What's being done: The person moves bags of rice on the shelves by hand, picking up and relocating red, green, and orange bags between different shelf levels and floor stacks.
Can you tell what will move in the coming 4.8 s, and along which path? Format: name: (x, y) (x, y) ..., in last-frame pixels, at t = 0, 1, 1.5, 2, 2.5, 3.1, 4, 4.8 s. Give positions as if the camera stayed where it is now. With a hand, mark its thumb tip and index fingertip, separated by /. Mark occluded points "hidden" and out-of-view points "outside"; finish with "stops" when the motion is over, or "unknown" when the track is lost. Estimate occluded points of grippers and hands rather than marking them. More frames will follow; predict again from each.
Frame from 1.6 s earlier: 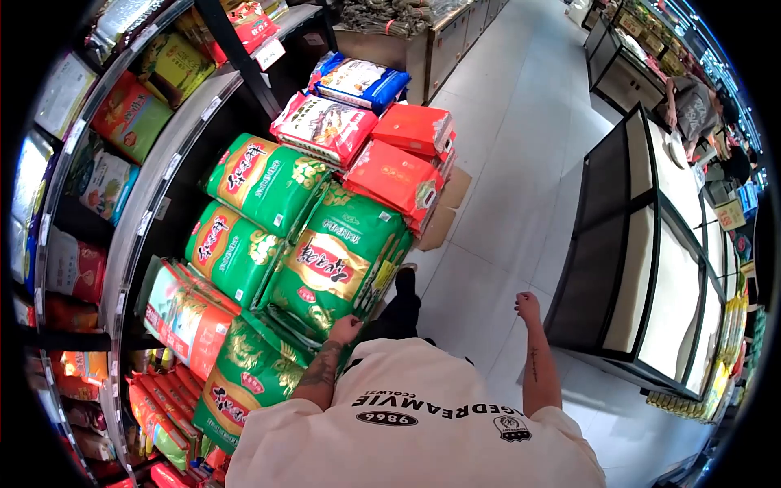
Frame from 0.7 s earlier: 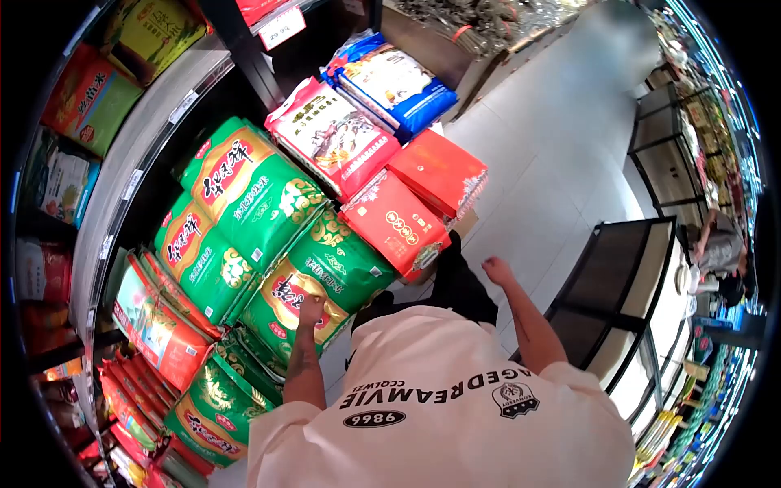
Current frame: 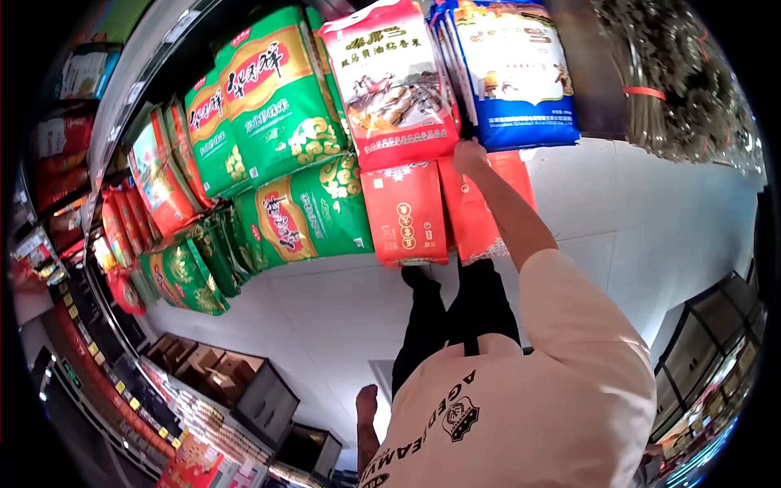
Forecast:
red rice bag with gold lettering: (491, 205) (483, 219) (446, 287) (342, 375) (301, 403) (270, 388) (222, 375) (194, 359)
left hand: (375, 389)/(376, 388) (399, 387)/(397, 385) (349, 367)/(349, 363) (338, 369)/(345, 367) (298, 404)/(296, 390) (284, 418)/(280, 407) (222, 405)/(221, 394) (198, 388)/(198, 379)
right hand: (455, 156)/(461, 149) (462, 188)/(465, 178) (424, 345)/(439, 338) (329, 416)/(332, 411) (271, 467)/(273, 462) (225, 409)/(226, 405) (198, 377)/(198, 372) (169, 359)/(170, 354)

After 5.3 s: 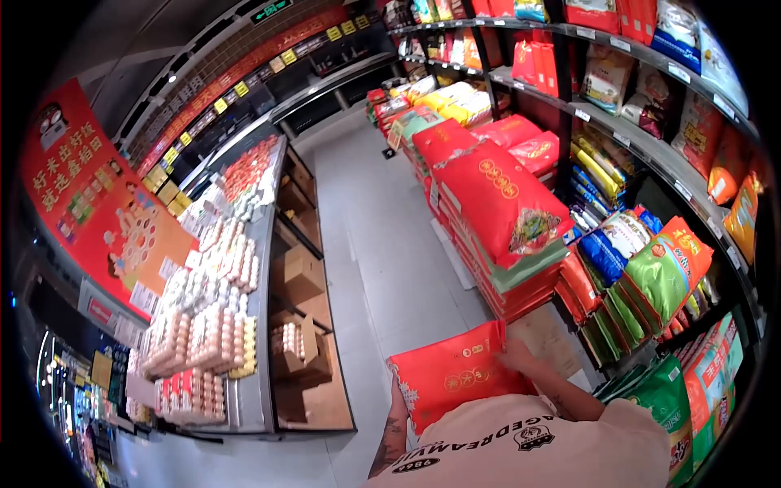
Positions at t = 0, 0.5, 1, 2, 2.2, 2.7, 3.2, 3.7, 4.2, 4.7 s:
red rice bag with gold lettering: (459, 376) (414, 306) (385, 237) (380, 160) (372, 151) (359, 138) (346, 127) (330, 120) (327, 115) (327, 111)
left hand: (395, 372)/(413, 370) (363, 310)/(379, 311) (345, 257)/(357, 256) (353, 168)/(362, 171) (345, 162)/(354, 164) (335, 147)/(343, 148) (329, 134)/(336, 135) (314, 131)/(318, 132) (313, 122)/(318, 123) (315, 118)/(320, 118)
right hand: (494, 354)/(504, 352) (440, 285)/(447, 284) (400, 209)/(402, 211) (393, 146)/(397, 147) (382, 135)/(386, 136) (370, 127)/(372, 127) (355, 116)/(358, 117) (334, 110)/(336, 111) (334, 108)/(336, 109) (333, 103)/(336, 104)

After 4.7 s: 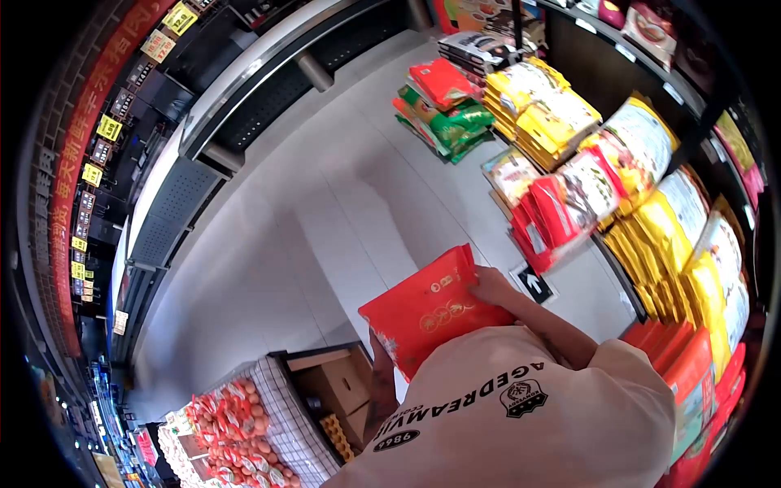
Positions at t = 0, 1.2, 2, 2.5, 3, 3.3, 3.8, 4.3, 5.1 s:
red rice bag with gold lettering: (433, 311) (397, 91) (429, 56) (437, 66) (435, 65) (436, 65) (430, 69) (442, 58) (435, 63)
red rice bag with handle: (442, 83) (442, 83) (442, 83) (458, 97) (468, 86) (457, 81) (450, 84) hidden hidden
left hand: (372, 327)/(388, 318) (362, 85)/(376, 91) (417, 43)/(419, 49) (431, 53)/(430, 57) (426, 54)/(426, 58) (428, 54)/(426, 59) (422, 52)/(422, 59) (432, 58)/(435, 55) (413, 67)/(414, 68)
right hand: (470, 284)/(473, 275) (418, 71)/(424, 76) (447, 56)/(450, 59) (472, 76)/(465, 81) (465, 76)/(458, 76) (469, 75)/(461, 77) (461, 84)/(455, 88) (464, 70)/(464, 78) (363, 136)/(362, 141)

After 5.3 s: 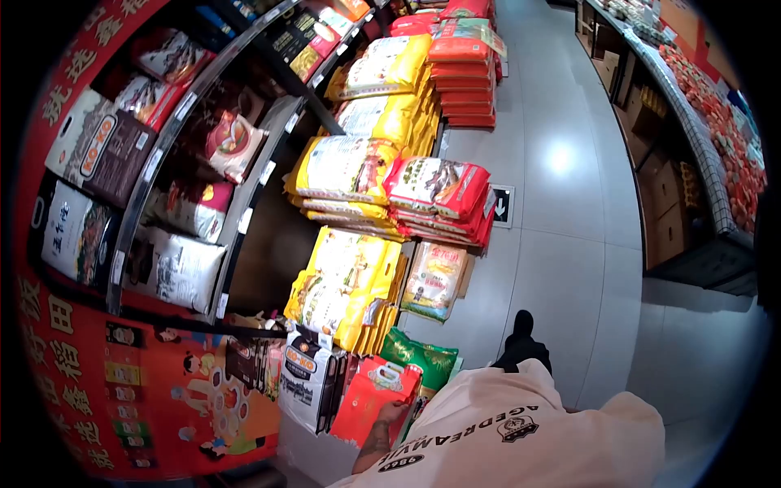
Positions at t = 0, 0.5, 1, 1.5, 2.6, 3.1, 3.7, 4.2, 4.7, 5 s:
left hand: (407, 405)/(402, 407) (476, 294)/(467, 293) (473, 250)/(463, 259) (477, 142)/(471, 147) (495, 90)/(490, 97) (498, 20)/(498, 22) (505, 36)/(504, 40) (501, 15)/(500, 18) stops
right hand: (564, 379)/(564, 383) (592, 302)/(591, 306) (588, 252)/(586, 259) (583, 191)/(582, 199) (580, 92)/(582, 98) (563, 61)/(564, 66) (568, 27)/(568, 30) (560, 25)/(561, 28) (551, 15)/(551, 17) (550, 6)/(551, 7)

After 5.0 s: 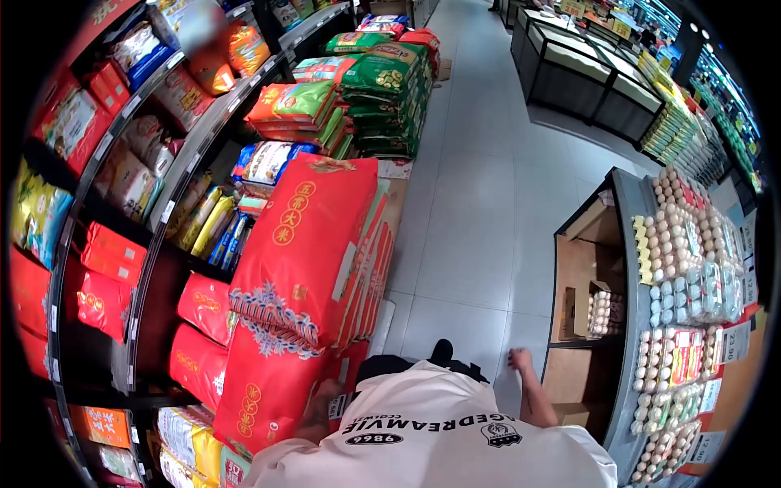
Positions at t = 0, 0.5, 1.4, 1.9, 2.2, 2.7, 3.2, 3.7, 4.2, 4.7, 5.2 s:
left hand: (343, 388)/(340, 386) (399, 252)/(398, 252) (363, 155)/(363, 160) (361, 159)/(362, 164) (322, 140)/(323, 146) (310, 128)/(317, 129) (312, 119)/(313, 131) (306, 87)/(292, 89) (308, 96)/(289, 102) stops
right hand: (511, 349)/(509, 357) (517, 285)/(516, 291) (477, 144)/(479, 149) (398, 90)/(399, 94) (355, 89)/(356, 92) (292, 66)/(289, 61) (298, 82)/(293, 77) (303, 79)/(297, 76) (305, 78)/(298, 75) (302, 77)/(297, 75) (298, 78)/(295, 77)

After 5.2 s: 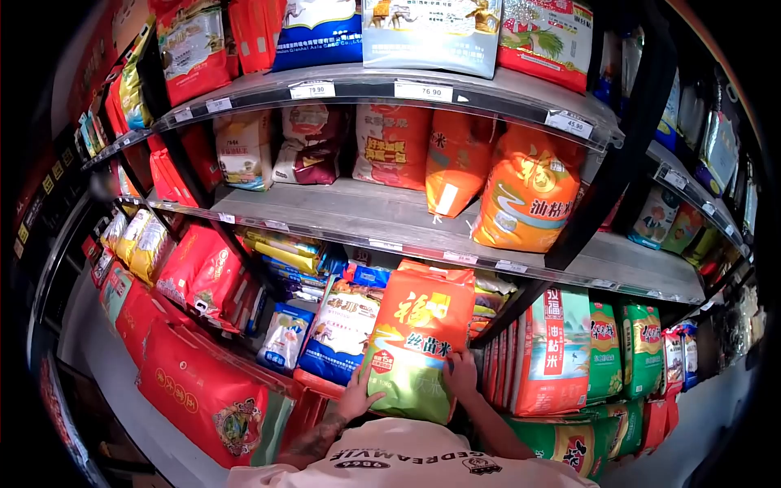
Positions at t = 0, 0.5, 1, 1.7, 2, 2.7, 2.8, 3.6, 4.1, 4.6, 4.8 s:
orange and green rice bag: (417, 342) (423, 342) (417, 348) (405, 352) (400, 355) (384, 388) (379, 395) (300, 468) outside outside outside
left hand: (385, 395)/(368, 363) (376, 388)/(366, 355) (362, 369)/(367, 353) (344, 341)/(338, 327) (322, 350)/(338, 353) (311, 360)/(325, 365) (307, 370)/(319, 374) outside outside outside unknown
right hand: (448, 363)/(452, 356) (449, 352)/(459, 346) (441, 374)/(440, 385) (449, 291)/(462, 294) (452, 300)/(460, 308) (441, 379)/(438, 378) (429, 386)/(425, 386) outside outside (132, 480)/(136, 482) (108, 464)/(114, 466)

